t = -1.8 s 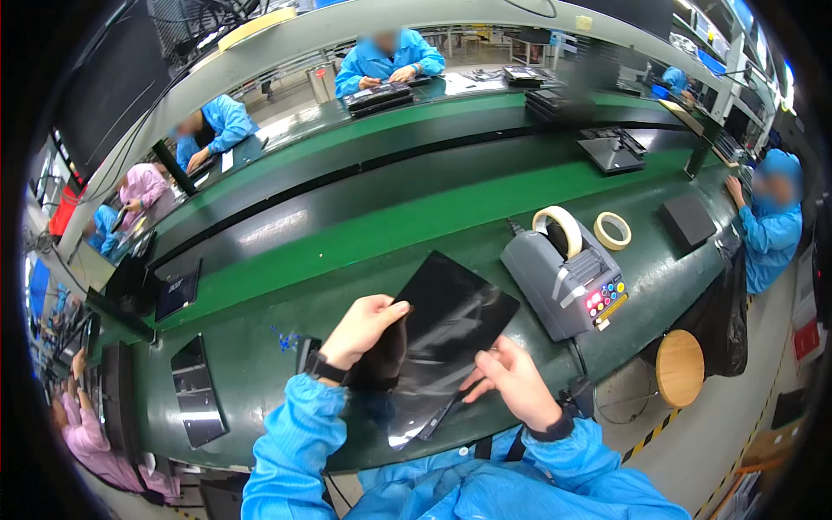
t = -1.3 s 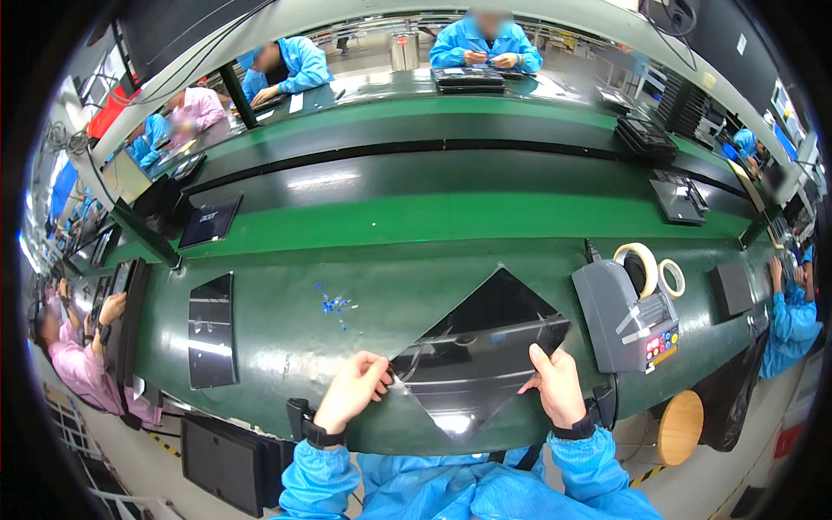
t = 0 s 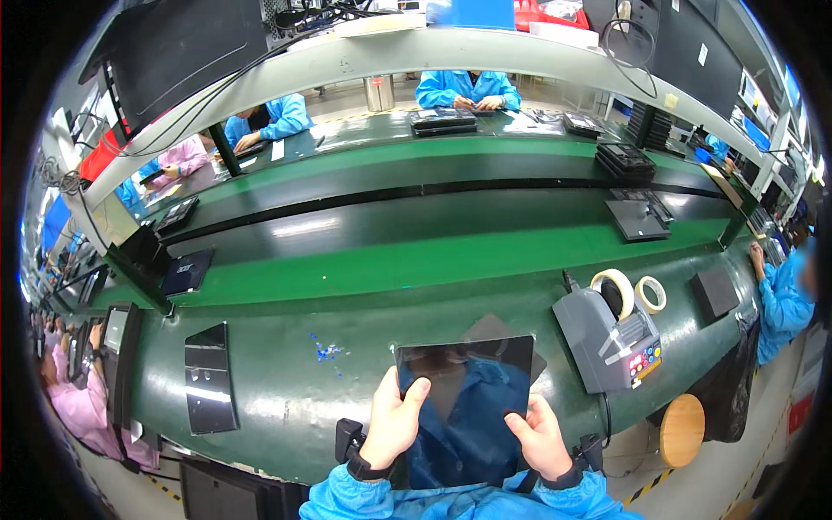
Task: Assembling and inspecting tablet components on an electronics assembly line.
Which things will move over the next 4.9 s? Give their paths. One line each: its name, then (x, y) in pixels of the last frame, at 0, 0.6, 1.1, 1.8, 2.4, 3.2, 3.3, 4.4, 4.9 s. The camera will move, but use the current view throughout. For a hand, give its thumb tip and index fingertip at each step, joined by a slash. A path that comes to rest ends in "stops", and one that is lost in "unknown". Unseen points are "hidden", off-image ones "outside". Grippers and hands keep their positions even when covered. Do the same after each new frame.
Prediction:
black Acer tablet: (464, 409) (459, 409) (436, 407) (456, 415) (455, 414) (443, 396) (440, 397) (417, 423) (414, 414)
small piece of masking tape: (636, 383) (636, 383) (633, 384) (521, 370) (520, 369) (517, 413) (519, 413) hidden hidden
small piece of masking tape: hidden hidden hidden hidden (637, 383) (637, 383) (637, 383) hidden (397, 394)
left hand: (427, 380)/(425, 367) (426, 409)/(423, 387) (397, 401)/(395, 387) (423, 420)/(417, 399) (425, 419)/(420, 401) (349, 404)/(343, 391) (342, 406)/(334, 392) (393, 418)/(377, 403) (390, 409)/(373, 397)
right hand: (510, 419)/(512, 401) (503, 416)/(503, 403) (640, 386)/(627, 391) (516, 368)/(521, 372) (520, 375)/(521, 369) (514, 411)/(498, 417) (559, 414)/(547, 415) (425, 416)/(435, 400) (422, 400)/(412, 385)

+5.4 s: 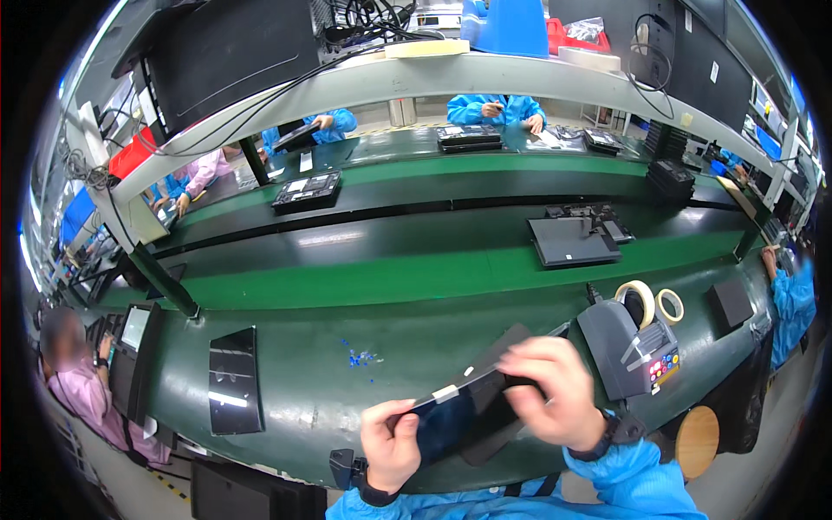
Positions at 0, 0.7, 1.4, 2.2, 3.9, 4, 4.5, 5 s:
black Acer tablet: (468, 406) (365, 262) (340, 257) stops
black Acer tablet: (576, 237) (576, 237) (566, 237) (568, 236) (487, 417) (488, 418) (490, 415) (493, 413)
small piece of masking tape: hidden (438, 274) (407, 273) (375, 271) stops
left hand: (416, 416)/(400, 404) (338, 227)/(341, 227) (493, 240)/(491, 249) (524, 236)/(522, 237) (433, 421)/(431, 425) (435, 422)/(431, 427) (439, 421)/(434, 417) (447, 422)/(438, 422)
right hand: (510, 382)/(514, 370) (566, 436)/(568, 438) (573, 435)/(577, 438) (572, 439)/(575, 443) (547, 422)/(543, 429) stops

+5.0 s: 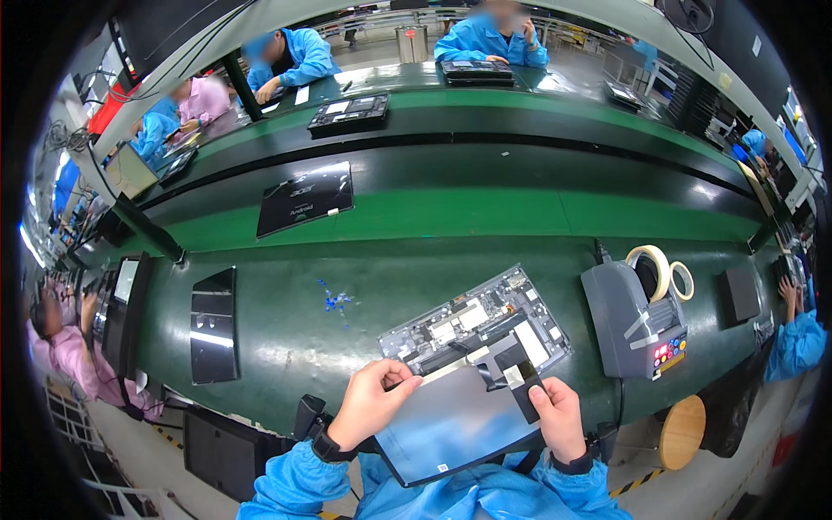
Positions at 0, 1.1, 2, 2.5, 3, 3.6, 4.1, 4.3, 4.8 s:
black Acer tablet: (468, 377) (456, 380) (445, 356) (489, 350) (472, 349) (472, 350) (471, 350) (482, 341) (483, 388)
left hand: (417, 383)/(408, 382) (334, 304)/(322, 305) (350, 310)/(363, 307) (476, 305)/(465, 291) (381, 352)/(381, 364) (394, 354)/(387, 360) (384, 336)/(366, 340) (378, 355)/(362, 354) (439, 365)/(436, 340)
right hand: (531, 389)/(527, 394) (522, 395)/(517, 401) (418, 418)/(408, 439) (573, 333)/(556, 336) (556, 330)/(548, 332) (567, 340)/(587, 345) (558, 343)/(567, 344) (577, 338)/(573, 327) (543, 358)/(543, 337)

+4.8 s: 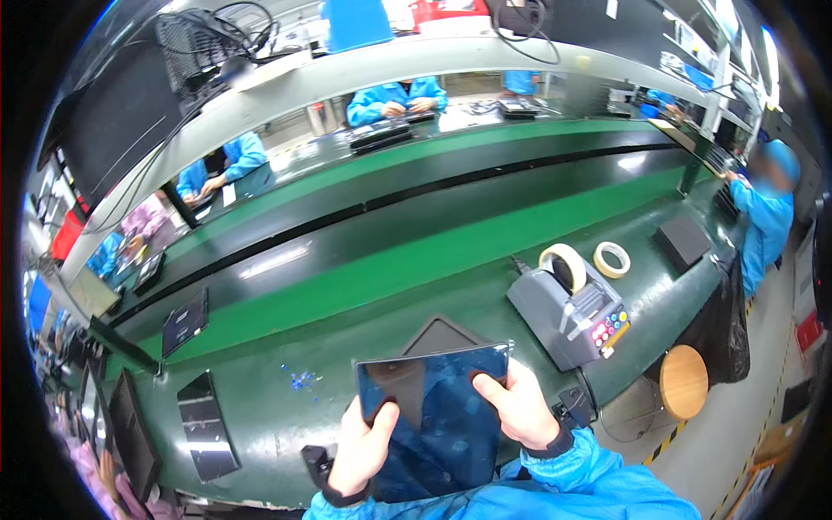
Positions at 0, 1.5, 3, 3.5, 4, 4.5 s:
black Acer tablet: (433, 419) (420, 423) (433, 420) (438, 369) (434, 386) (437, 393)
left hand: (388, 410)/(381, 391) (361, 410)/(364, 396) (381, 412)/(384, 396) (379, 438)/(354, 416) (352, 422)/(331, 404) (349, 417)/(334, 400)
right hand: (477, 378)/(472, 360) (549, 370)/(545, 370) (466, 360)/(463, 371) (519, 337)/(506, 356) (600, 380)/(589, 382) (609, 352)/(596, 356)

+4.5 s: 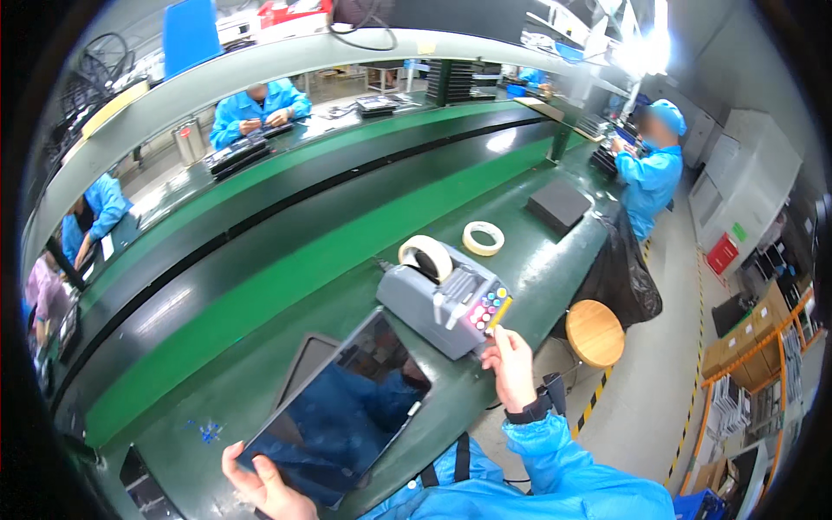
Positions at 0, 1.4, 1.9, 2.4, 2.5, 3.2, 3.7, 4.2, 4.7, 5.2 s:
black Acer tablet: (341, 409) (344, 451) (232, 393) (243, 293) (258, 287) (207, 299) stops
black foam tray: hidden hidden (387, 446) (387, 446) (387, 446) (366, 434) (377, 416) (193, 457) (172, 463) (176, 470)
black foam tray: (309, 364) (309, 364) (309, 364) (309, 364) (309, 364) (338, 408) (323, 445) (176, 465) (160, 454) (170, 470)
left hand: (259, 456)/(241, 441) (278, 456)/(254, 440) (153, 420)/(141, 406) (189, 284)/(187, 279) (207, 276)/(206, 273) (329, 420)/(318, 425) (341, 470)/(298, 457) (165, 483)/(163, 490) (190, 456)/(185, 449) (277, 388)/(264, 377)
right hand: (507, 331)/(495, 337) (286, 441)/(292, 425) (445, 400)/(442, 415) (436, 411)/(446, 420) (437, 411)/(447, 421) (396, 422)/(407, 392) (376, 443)/(363, 417) (366, 419)/(358, 402) (363, 399)/(356, 394) (294, 409)/(281, 396)

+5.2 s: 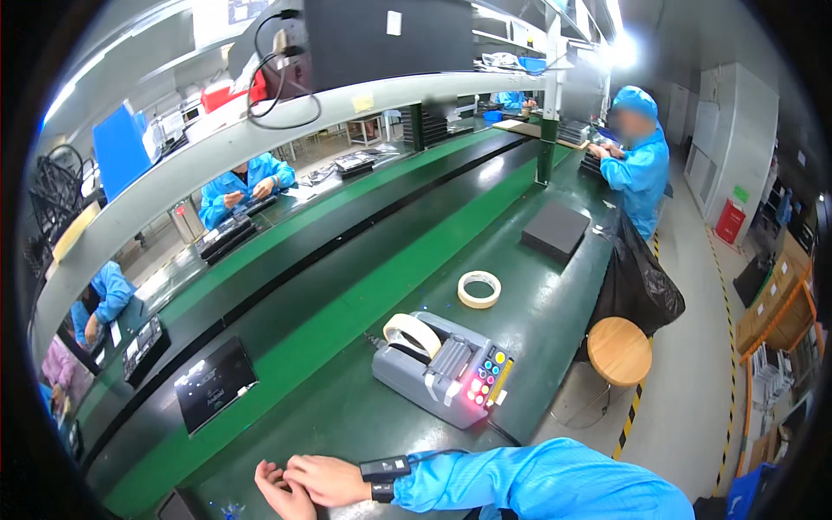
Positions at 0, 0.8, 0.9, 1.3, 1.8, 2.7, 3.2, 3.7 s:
left hand: (287, 473)/(273, 462) (326, 480)/(303, 452) (326, 481)/(302, 453) (334, 490)/(313, 456) (345, 493)/(343, 467) (289, 479)/(325, 463) (275, 481)/(317, 462) (305, 489)/(315, 462)
right hand: (306, 491)/(291, 481) (334, 501)/(328, 489) (333, 503)/(329, 490) (340, 510)/(344, 498) (341, 510)/(350, 503) (301, 502)/(300, 500) (296, 498)/(286, 491) (299, 499)/(287, 498)

